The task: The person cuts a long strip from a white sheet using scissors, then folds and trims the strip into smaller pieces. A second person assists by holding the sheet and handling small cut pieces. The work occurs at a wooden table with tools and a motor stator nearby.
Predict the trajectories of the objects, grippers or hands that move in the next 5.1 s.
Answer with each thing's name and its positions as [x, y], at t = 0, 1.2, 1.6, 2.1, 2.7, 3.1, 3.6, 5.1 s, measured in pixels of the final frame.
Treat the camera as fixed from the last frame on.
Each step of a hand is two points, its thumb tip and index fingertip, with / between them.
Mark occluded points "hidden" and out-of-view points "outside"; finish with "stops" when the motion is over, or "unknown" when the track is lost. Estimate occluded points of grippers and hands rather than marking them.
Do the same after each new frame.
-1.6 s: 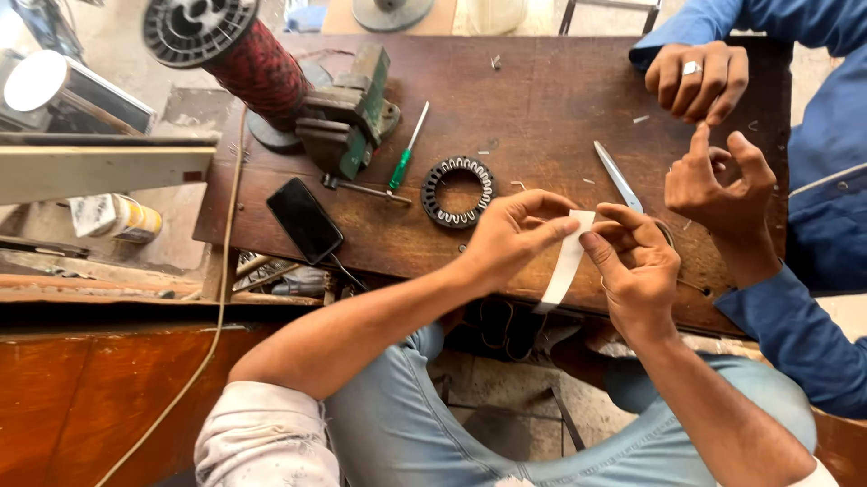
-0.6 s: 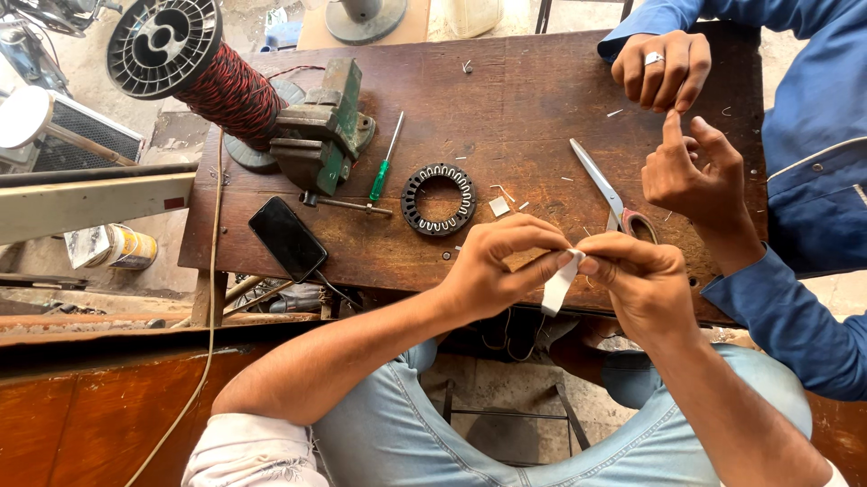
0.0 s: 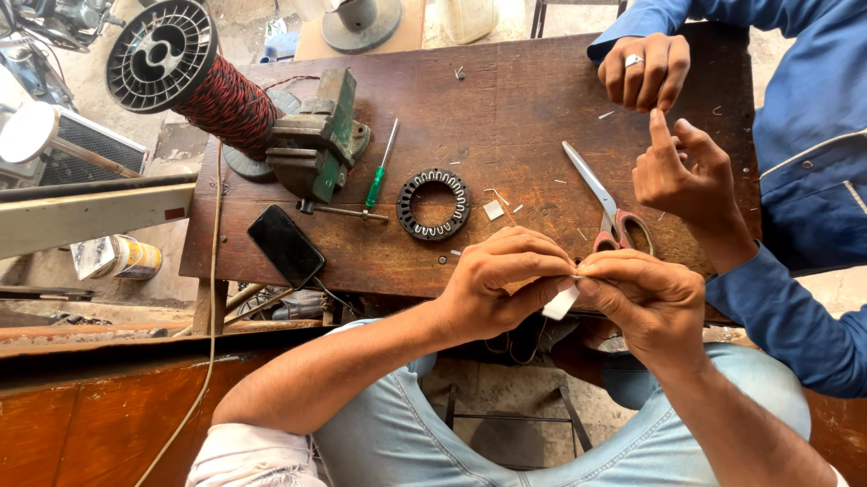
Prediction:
long white paper strip: [562, 300] [554, 309] [555, 293] [568, 303] [570, 296] [568, 292] [564, 286] [561, 269]
left hand: [565, 289]/[571, 271] [562, 255]/[554, 246] [557, 242]/[551, 237] [564, 247]/[557, 239] [574, 237]/[561, 228] [570, 239]/[565, 230] [571, 236]/[561, 232] [565, 230]/[557, 236]
right hand: [588, 290]/[588, 275] [572, 268]/[564, 254] [565, 256]/[557, 245] [573, 252]/[576, 243] [571, 246]/[573, 239] [571, 254]/[571, 241] [567, 255]/[565, 243] [566, 247]/[563, 240]

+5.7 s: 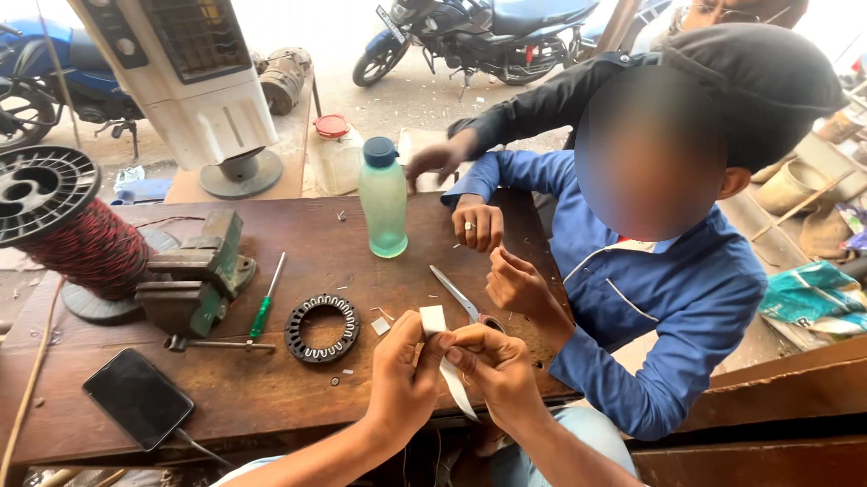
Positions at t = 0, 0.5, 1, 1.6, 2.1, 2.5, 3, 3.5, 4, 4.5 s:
long white paper strip: [448, 371] [453, 375] [450, 356] [453, 372] [456, 374] [455, 368] [451, 365] [449, 360] [450, 344] [445, 337]

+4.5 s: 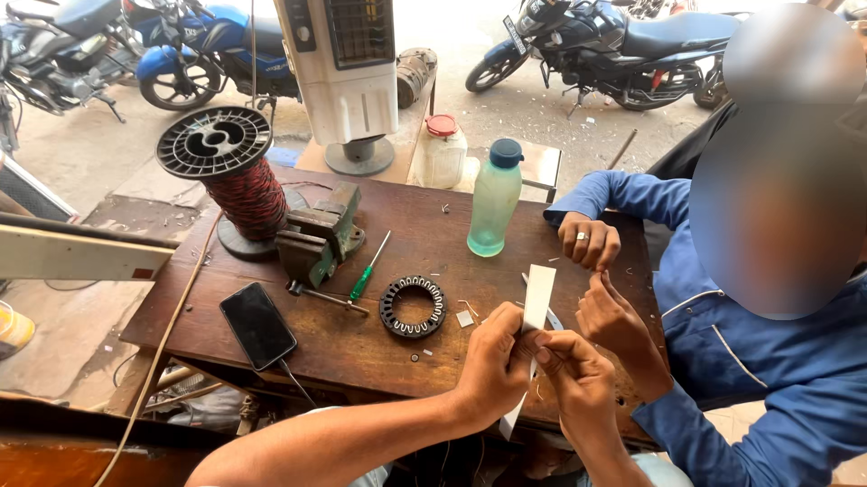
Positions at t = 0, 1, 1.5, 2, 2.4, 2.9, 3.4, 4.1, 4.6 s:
long white paper strip: [531, 338] [534, 357] [528, 316] [533, 321] [529, 316] [532, 321] [538, 319] [536, 317] [532, 315]

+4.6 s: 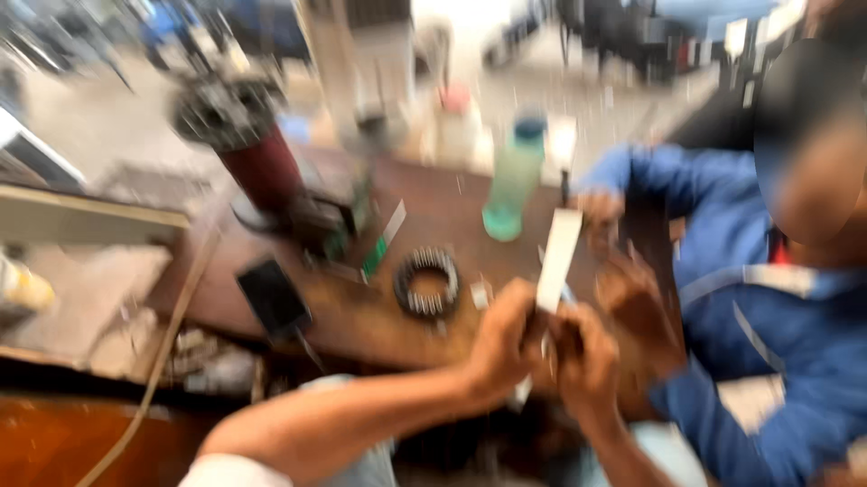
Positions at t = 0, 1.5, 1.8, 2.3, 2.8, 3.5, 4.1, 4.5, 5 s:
long white paper strip: [550, 292] [547, 286] [549, 276] [544, 271] [551, 268] [555, 273] [560, 248] [557, 242] [549, 238]
left hand: [548, 323]/[545, 318] [561, 307]/[545, 307] [550, 305]/[543, 306] [553, 304]/[538, 307] [556, 304]/[544, 303] [553, 314]/[546, 312] [550, 310]/[542, 307] stops

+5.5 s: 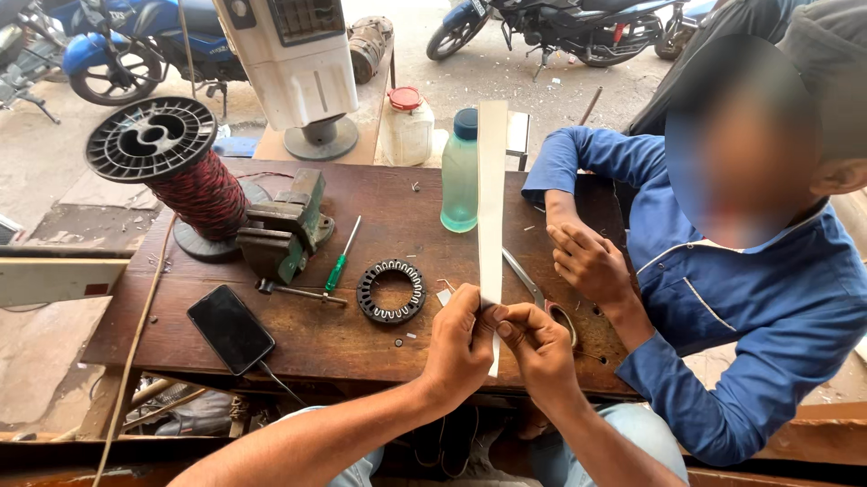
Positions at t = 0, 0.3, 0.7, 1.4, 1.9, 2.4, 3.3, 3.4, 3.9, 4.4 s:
long white paper strip: [490, 238] [496, 246] [487, 260] [510, 239] [503, 216] [492, 224] [475, 224] [472, 234] [483, 211] [484, 201]

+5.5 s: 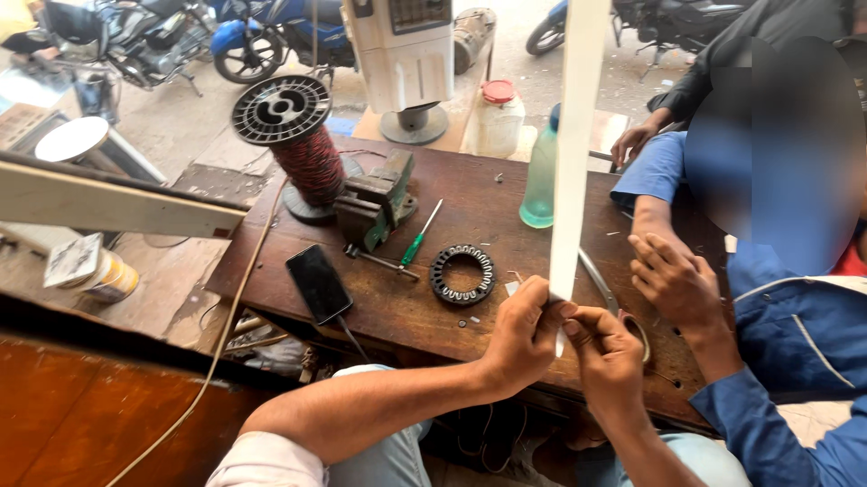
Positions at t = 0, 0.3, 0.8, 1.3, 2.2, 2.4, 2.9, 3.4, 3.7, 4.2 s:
long white paper strip: [570, 176] [566, 171] [577, 164] [557, 167] [563, 168] [544, 165] [551, 162] [546, 158] [542, 159] [532, 163]

